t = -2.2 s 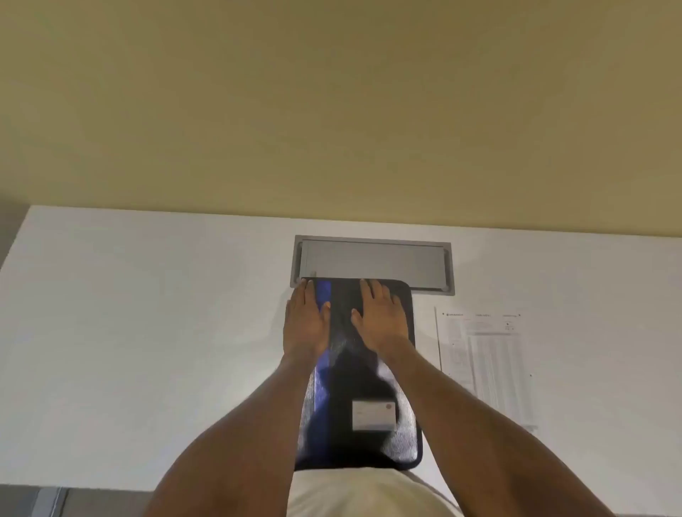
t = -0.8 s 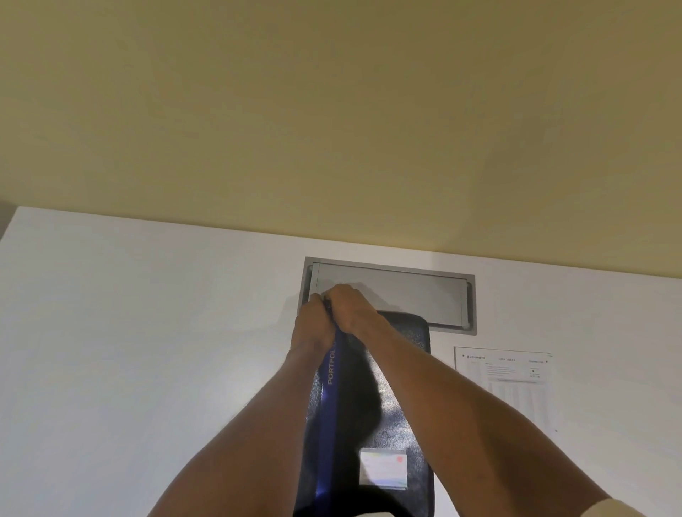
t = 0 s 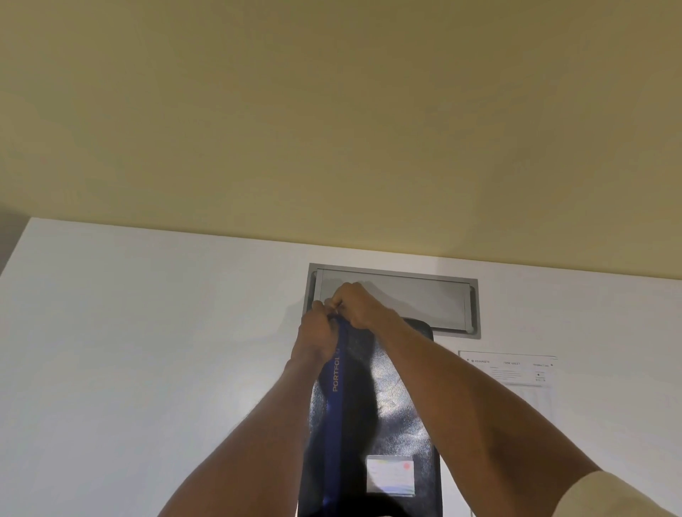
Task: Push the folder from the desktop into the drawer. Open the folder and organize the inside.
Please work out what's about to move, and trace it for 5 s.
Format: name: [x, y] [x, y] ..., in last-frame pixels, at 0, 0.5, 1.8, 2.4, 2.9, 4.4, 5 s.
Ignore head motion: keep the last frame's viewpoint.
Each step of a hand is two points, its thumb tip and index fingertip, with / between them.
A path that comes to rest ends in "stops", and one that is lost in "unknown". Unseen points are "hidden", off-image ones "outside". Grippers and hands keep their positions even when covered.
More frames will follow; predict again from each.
left hand: [326, 319]/[328, 316] [331, 314]/[331, 313] [341, 315]/[328, 312] [396, 431]/[393, 381] outside/[387, 453] outside/[378, 455] outside/[380, 465]
right hand: [345, 310]/[340, 315] [359, 306]/[358, 311] [455, 416]/[448, 404] [454, 401]/[443, 392] [463, 408]/[444, 398] outside outside

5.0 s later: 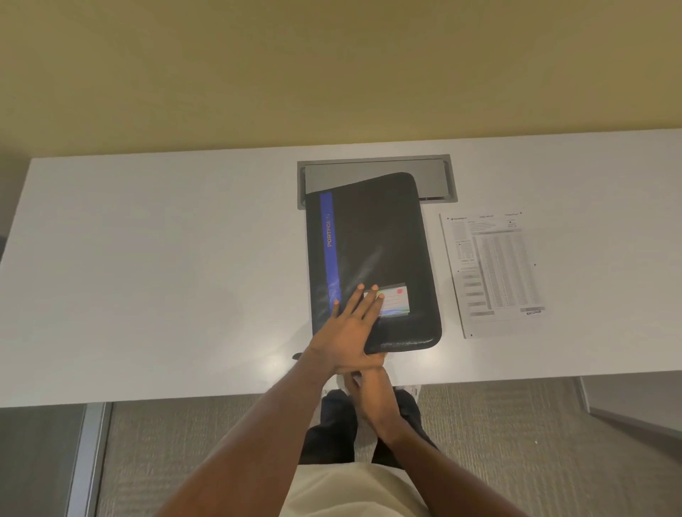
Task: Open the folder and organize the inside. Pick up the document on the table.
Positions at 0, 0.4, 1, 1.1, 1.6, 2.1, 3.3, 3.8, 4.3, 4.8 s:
black zippered portfolio folder: [371, 264] [369, 266] [356, 280] [348, 277] [313, 279] [303, 280] stops
left hand: [386, 355]/[379, 295] [383, 353]/[378, 295] [346, 208]/[330, 185] [341, 205]/[321, 174] [233, 222]/[224, 185] [213, 270]/[189, 239] [286, 277]/[266, 260] [441, 253]/[419, 233] [480, 272]/[453, 254] [475, 267]/[456, 270]
right hand: [345, 364]/[346, 369] [447, 286]/[436, 279] [349, 283]/[357, 257] [322, 286]/[330, 258] [337, 286]/[353, 255] [342, 307]/[345, 272] [384, 296]/[390, 254] [488, 263]/[504, 230] [543, 273]/[549, 254] [535, 273]/[543, 262]

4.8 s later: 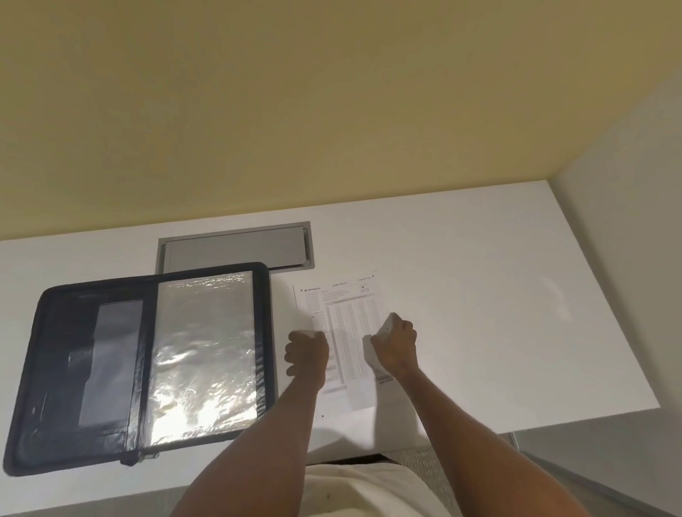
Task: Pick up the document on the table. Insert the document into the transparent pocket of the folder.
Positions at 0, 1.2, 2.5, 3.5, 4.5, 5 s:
printed white paper document: [347, 343] [336, 332] [345, 333] [236, 336] [253, 293] [254, 283]
left hand: [318, 338]/[305, 340] [293, 321]/[299, 309] [315, 346]/[304, 332] [188, 347]/[196, 335] [150, 277]/[157, 276] [165, 295]/[169, 294]
right hand: [374, 340]/[389, 326] [362, 318]/[356, 307] [364, 340]/[362, 330] [254, 327]/[253, 312] [267, 295]/[267, 289] [267, 283]/[269, 280]

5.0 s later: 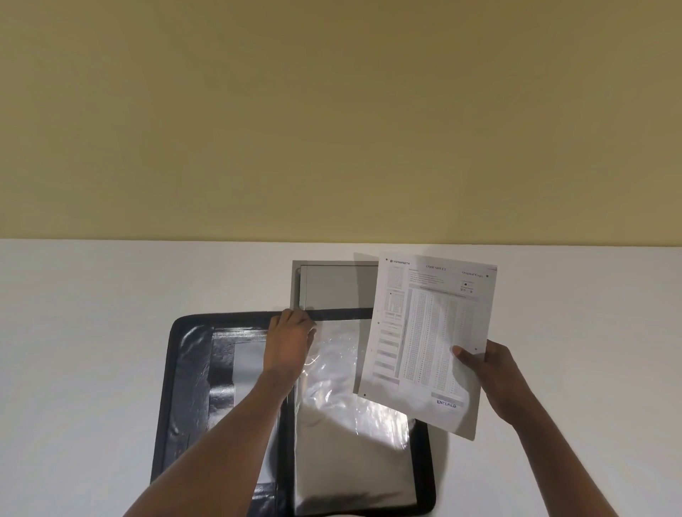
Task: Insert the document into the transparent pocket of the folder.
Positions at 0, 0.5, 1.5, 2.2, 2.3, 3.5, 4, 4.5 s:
printed white paper document: [428, 341] [437, 332] [410, 270] [358, 263] [360, 264] [333, 276] [335, 262] [327, 272]
left hand: [310, 332]/[313, 330] [333, 337]/[333, 330] [339, 339]/[342, 333] [343, 349]/[346, 339] [339, 346]/[344, 337] [337, 348]/[343, 343] [336, 348]/[340, 344] [342, 343]/[344, 338]
right hand: [456, 350]/[449, 342] [464, 343]/[457, 337] [447, 277]/[448, 290] [393, 260]/[387, 254] [395, 260]/[388, 253] [367, 265]/[359, 260] [371, 255]/[368, 256] [359, 268]/[355, 256]

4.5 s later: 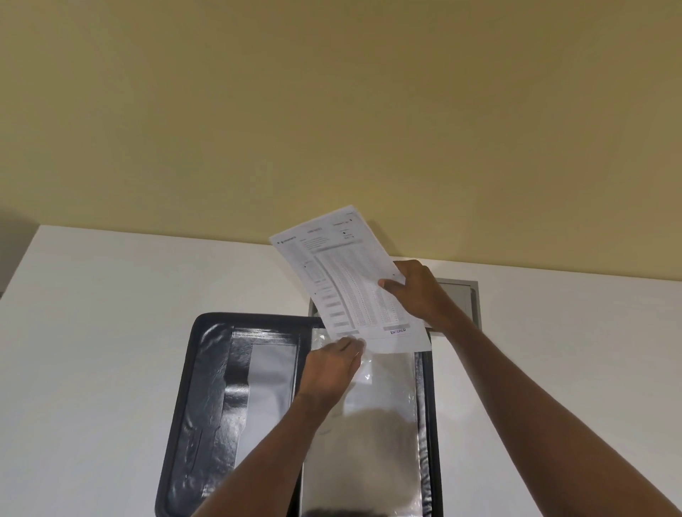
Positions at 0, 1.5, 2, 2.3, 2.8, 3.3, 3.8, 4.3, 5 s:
printed white paper document: [350, 281] [347, 291] [352, 297] [352, 298] [354, 307] [359, 316] [359, 331] [359, 348] [359, 378]
left hand: [358, 354]/[360, 349] [405, 362]/[408, 363] [402, 360]/[411, 357] [400, 358]/[408, 355] [400, 351]/[408, 343] [405, 348]/[410, 341] stops
right hand: [382, 280]/[378, 268] [372, 289]/[371, 279] [375, 295]/[376, 287] [375, 297]/[379, 294] [378, 310]/[378, 308] [397, 309]/[391, 303] [400, 311]/[401, 310] [406, 321]/[407, 319] [404, 324]/[402, 319]

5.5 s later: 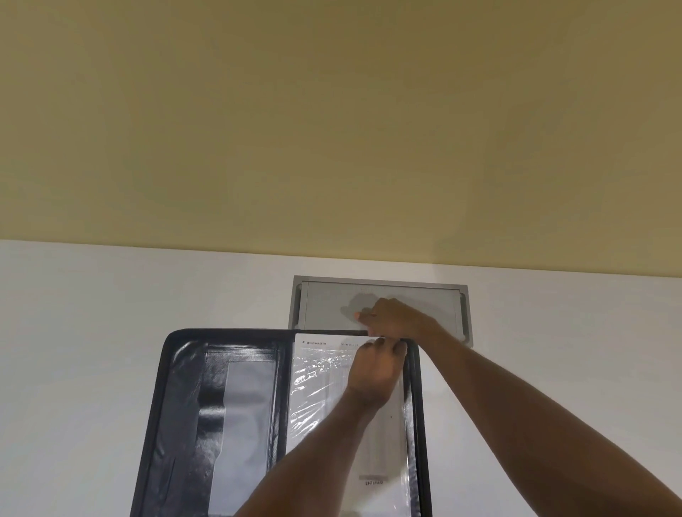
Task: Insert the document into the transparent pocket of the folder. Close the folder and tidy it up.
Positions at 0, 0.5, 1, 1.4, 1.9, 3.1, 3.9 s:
black zippered portfolio folder: [281, 436] [281, 435] [280, 439] [280, 441] [282, 446] [284, 440] [276, 484]
printed white paper document: [343, 411] [349, 434] [348, 448] stops
left hand: [391, 361]/[395, 358] [404, 359]/[392, 351] [386, 378]/[390, 358] [309, 367]/[316, 347] [331, 382]/[340, 352] [176, 435]/[158, 414] [127, 451]/[130, 444]
right hand: [358, 314]/[371, 331] [345, 329]/[363, 334] [378, 347]/[396, 349] [401, 348]/[410, 347] [298, 460]/[303, 431] outside/[404, 486] outside/[380, 479]

